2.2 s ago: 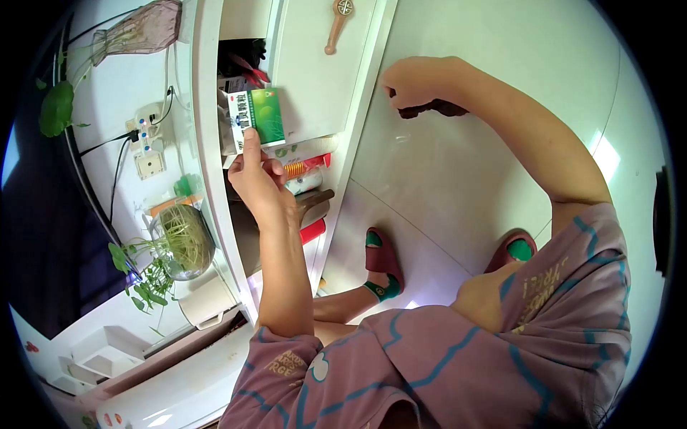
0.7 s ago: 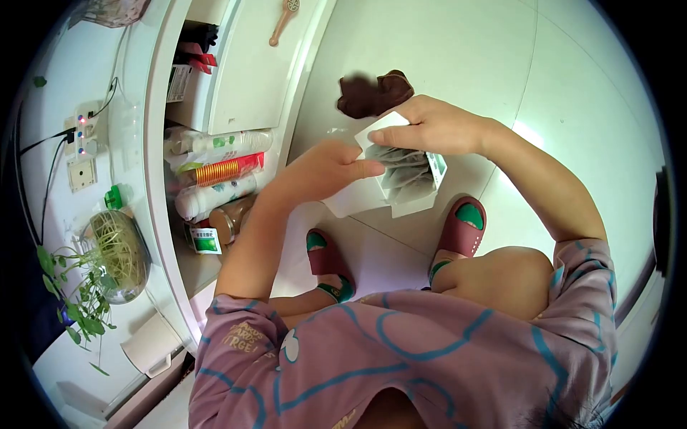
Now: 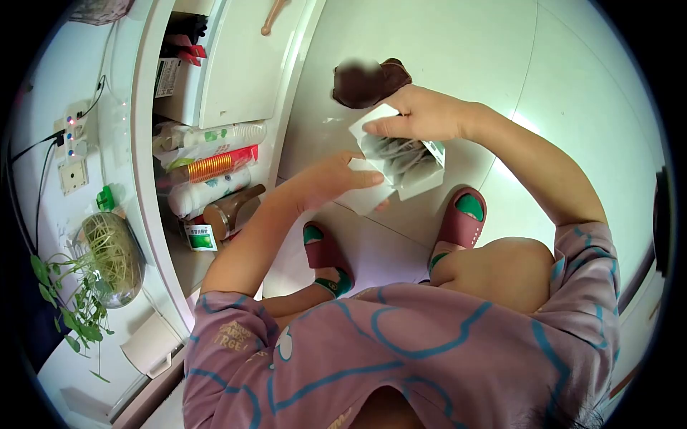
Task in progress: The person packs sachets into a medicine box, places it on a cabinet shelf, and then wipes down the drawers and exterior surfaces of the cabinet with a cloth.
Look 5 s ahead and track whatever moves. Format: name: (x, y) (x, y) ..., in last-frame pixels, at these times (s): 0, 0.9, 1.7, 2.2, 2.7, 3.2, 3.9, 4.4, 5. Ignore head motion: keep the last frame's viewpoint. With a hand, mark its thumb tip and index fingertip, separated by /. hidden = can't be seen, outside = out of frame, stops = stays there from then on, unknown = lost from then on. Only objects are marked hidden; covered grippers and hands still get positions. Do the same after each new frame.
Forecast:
green and white medicine box: (404, 159) (407, 135) (415, 103) (382, 160) (355, 168) (345, 154) (399, 153) (387, 169) (413, 164)
large white cardboard flap: (363, 193) (379, 159) (404, 251) stops
small white cardboard tab: hidden hidden hidden (414, 156) (395, 168) (376, 138) (454, 165) (517, 212) (517, 212)
left hand: (384, 181)/(381, 173) (388, 149)/(372, 149) (415, 186)/(401, 153) (374, 137)/(375, 120) (339, 145)/(361, 133) (326, 132)/(352, 125) (380, 130)/(395, 130) (371, 143)/(389, 140) (390, 158)/(386, 172)
right hand: (374, 131)/(379, 133) (387, 106)/(391, 116) (416, 75)/(404, 72) (404, 131)/(404, 128) (378, 142)/(396, 135) (379, 149)/(407, 143) (458, 152)/(437, 152) (486, 180)/(458, 140) (411, 148)/(407, 134)

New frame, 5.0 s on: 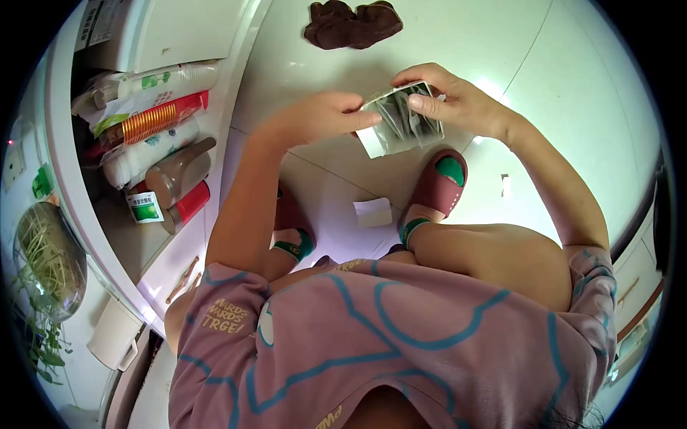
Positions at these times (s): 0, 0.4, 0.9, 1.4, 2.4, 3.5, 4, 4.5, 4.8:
green and white medicine box: (406, 118) (406, 101) (403, 107) (396, 93) (398, 90) (385, 101) (385, 101) (385, 101) (392, 99)
bunch of green and white sachets: (145, 207) (145, 207) (145, 207) (145, 207) (148, 203) (205, 208) (361, 109) (367, 123) (385, 91)
small white cardboard tab: (369, 142) (367, 124) (386, 133) (371, 139) (371, 192) stops
left hand: (380, 108)/(368, 125) (382, 108)/(360, 103) (385, 146)/(376, 148) (358, 134)/(366, 129) (161, 199)/(139, 188) (193, 205)/(191, 193) (341, 110)/(347, 102) (357, 112)/(361, 102) (366, 91)/(370, 79)
right hand: (409, 100)/(399, 83) (415, 64)/(408, 83) (404, 73)/(394, 76) (408, 58)/(396, 63) (399, 58)/(400, 47) (368, 78)/(366, 93) (386, 93)/(383, 95) (382, 99)/(377, 92) (402, 98)/(399, 93)

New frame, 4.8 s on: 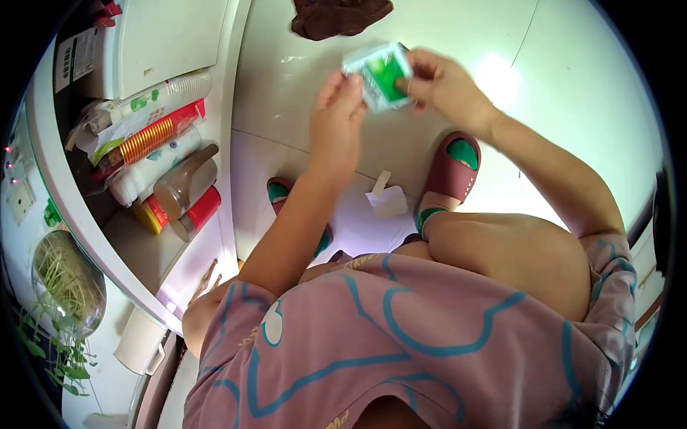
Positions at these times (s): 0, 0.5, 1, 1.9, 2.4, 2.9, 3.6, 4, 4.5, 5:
green and white medicine box: (389, 86) (401, 82) (408, 61) (401, 64) (206, 45) (160, 61) (307, 32) (287, 17) (155, 47) (105, 59)
bunch of green and white sachets: (380, 77) (410, 53) (403, 72) (399, 66) (187, 88) (122, 116) (272, 35) (238, 16) (111, 70) (73, 86)
left hand: (358, 80)/(362, 66) (394, 78)/(380, 79) (400, 88)/(399, 81) (395, 85)/(392, 82) (177, 103)/(190, 84) (114, 112)/(128, 93) (100, 33)/(81, 43) (238, 56)/(144, 19) (184, 60)/(76, 83) (124, 65)/(46, 108)
right hand: (398, 84)/(396, 77) (428, 70)/(430, 56) (425, 82)/(423, 74) (421, 81)/(414, 73) (421, 14)/(407, 0) (296, 34)/outside (335, 10)/(322, 13) outside (250, 2)/(255, 4) (331, 11)/(311, 32)

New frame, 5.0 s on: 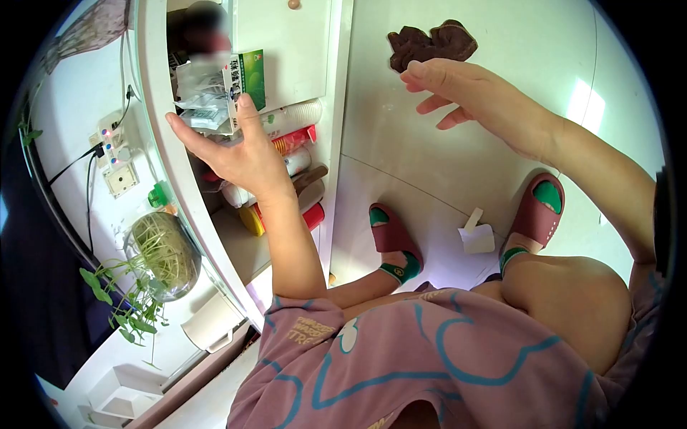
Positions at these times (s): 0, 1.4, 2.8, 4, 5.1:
green and white medicine box: (228, 88) (204, 88) (202, 77) stops
dark brown cloth: (432, 45) (432, 45) (432, 45) outside (334, 66)
left hand: (247, 96)/(170, 117) (195, 111)/(180, 100) (238, 99)/(218, 98) (240, 108)/(231, 100) (238, 106)/(232, 102)
right hand: (418, 71)/(405, 82) (439, 77)/(431, 98) (465, 89)/(459, 76) outside (343, 83)/(334, 76)

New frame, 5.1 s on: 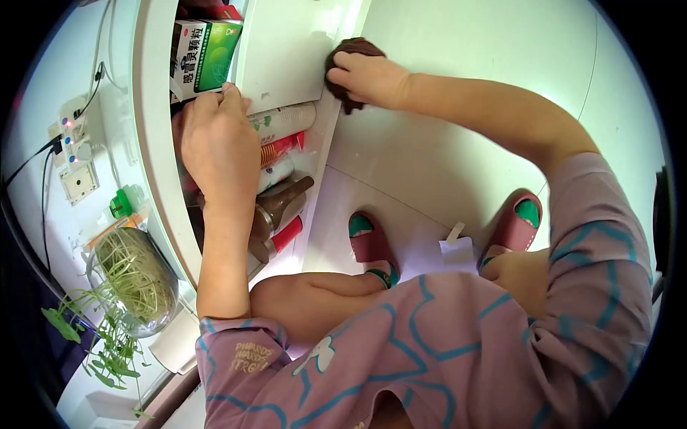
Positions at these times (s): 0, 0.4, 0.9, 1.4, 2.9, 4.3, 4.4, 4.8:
dark brown cloth: (348, 71) (400, 77) (400, 77) (400, 77) (400, 77) (375, 77) (320, 55) (322, 99)
right hand: (348, 90)/(338, 81) (319, 118)/(299, 66) (311, 128)/(269, 96) (315, 116)/(273, 93) (317, 116)/(278, 103) (373, 75)/(378, 62) (321, 55)/(317, 38) (297, 90)/(291, 78)

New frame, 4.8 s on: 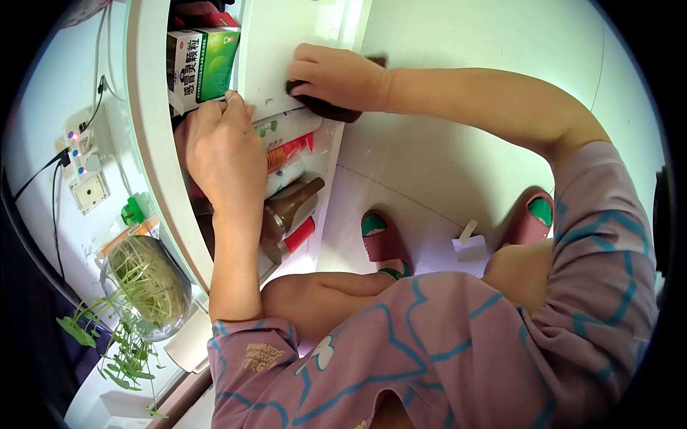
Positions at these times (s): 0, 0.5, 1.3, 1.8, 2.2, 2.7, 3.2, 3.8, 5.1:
dark brown cloth: (327, 102) (296, 94) (298, 105) (302, 106) (294, 63) (293, 61) (349, 42) outside outside
right hand: (302, 93)/(295, 81) (265, 93)/(268, 77) (263, 90)/(281, 77) (264, 86)/(280, 72) (262, 82)/(249, 68) (265, 45)/(264, 33) (323, 14)/(327, 7) outside outside

